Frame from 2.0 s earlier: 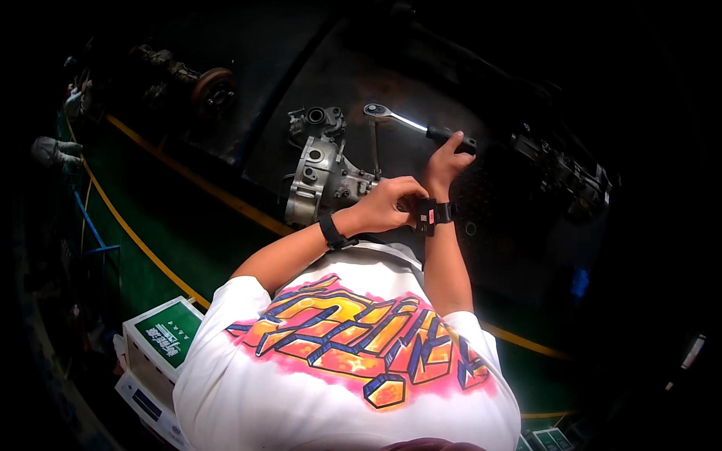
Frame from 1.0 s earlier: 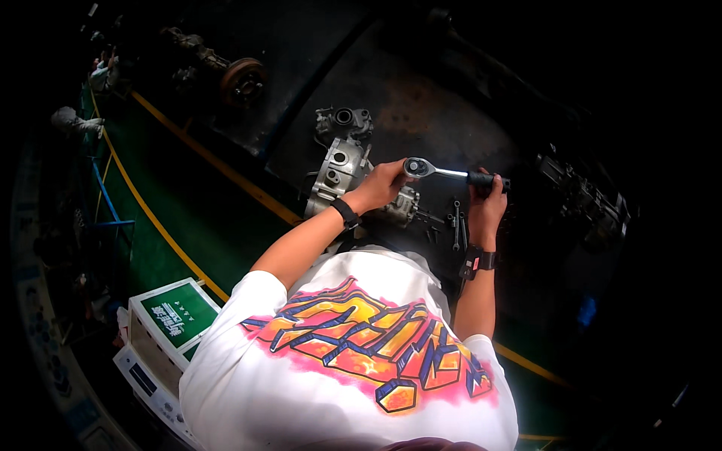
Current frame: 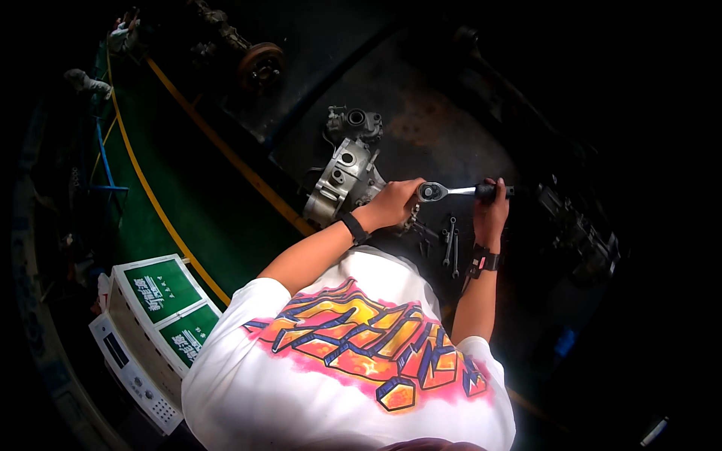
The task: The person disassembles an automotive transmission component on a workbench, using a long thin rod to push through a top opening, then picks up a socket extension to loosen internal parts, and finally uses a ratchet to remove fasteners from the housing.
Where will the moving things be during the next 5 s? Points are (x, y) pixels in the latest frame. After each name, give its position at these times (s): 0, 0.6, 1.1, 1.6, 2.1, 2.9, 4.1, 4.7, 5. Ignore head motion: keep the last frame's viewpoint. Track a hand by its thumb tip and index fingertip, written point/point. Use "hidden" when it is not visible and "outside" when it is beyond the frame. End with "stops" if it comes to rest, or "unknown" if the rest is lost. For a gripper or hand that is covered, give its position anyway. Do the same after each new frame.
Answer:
ratchet wrench with dark grip and socket extension: (465, 191) (461, 186) (454, 160) (450, 161) (450, 167) (441, 179) (438, 223) (438, 215) (434, 213)
left hand: (414, 199)/(425, 190) (421, 188)/(422, 177) (449, 232)/(438, 217) (467, 239)/(454, 235) (464, 242)/(450, 240) (449, 249)/(436, 252) (433, 301)/(420, 291) (435, 288)/(423, 288) (433, 285)/(423, 288)
right hand: (498, 182)/(492, 181) (497, 181)/(500, 188) (492, 162)/(497, 168) (491, 169)/(495, 177) (490, 174)/(494, 181) (484, 183)/(486, 192) (482, 227)/(490, 238) (477, 218)/(485, 230) (472, 215)/(481, 227)

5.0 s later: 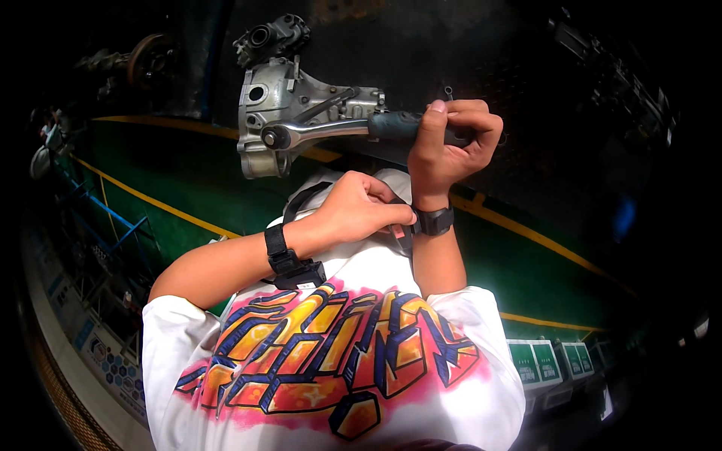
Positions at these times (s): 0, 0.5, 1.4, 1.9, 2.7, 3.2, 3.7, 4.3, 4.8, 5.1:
ratchet wrench with dark grip and socket extension: (361, 127) (357, 129) (360, 127) (394, 126) (408, 95) (419, 37) (417, 103) (399, 27) (399, 100) (433, 36)
left hand: (410, 217)/(403, 219) (407, 216)/(402, 218) (408, 215)/(402, 209) (339, 190)/(331, 176) (340, 81)/(348, 72) (371, 98)/(376, 88) (358, 71)/(360, 58) (362, 83)/(369, 68) (354, 64)/(358, 52) (389, 75)/(388, 63)
right hand: (431, 104)/(452, 119) (425, 103)/(444, 117) (425, 102)/(444, 116) (470, 103)/(484, 118) (468, 115)/(479, 117) outside (453, 158)/(466, 140) outside (439, 174)/(436, 132) (456, 39)/(445, 19)

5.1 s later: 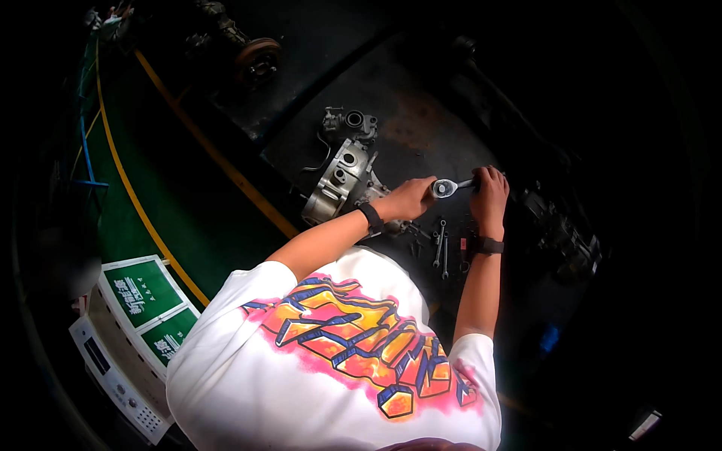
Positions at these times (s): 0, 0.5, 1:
ratchet wrench with dark grip and socket extension: (466, 183) (444, 205) (461, 177)
left hand: (431, 197)/(433, 189) (421, 179)/(425, 173) (416, 192)/(430, 184)
right hand: (476, 189)/(476, 175) (451, 240)/(453, 215) (486, 183)/(486, 165)

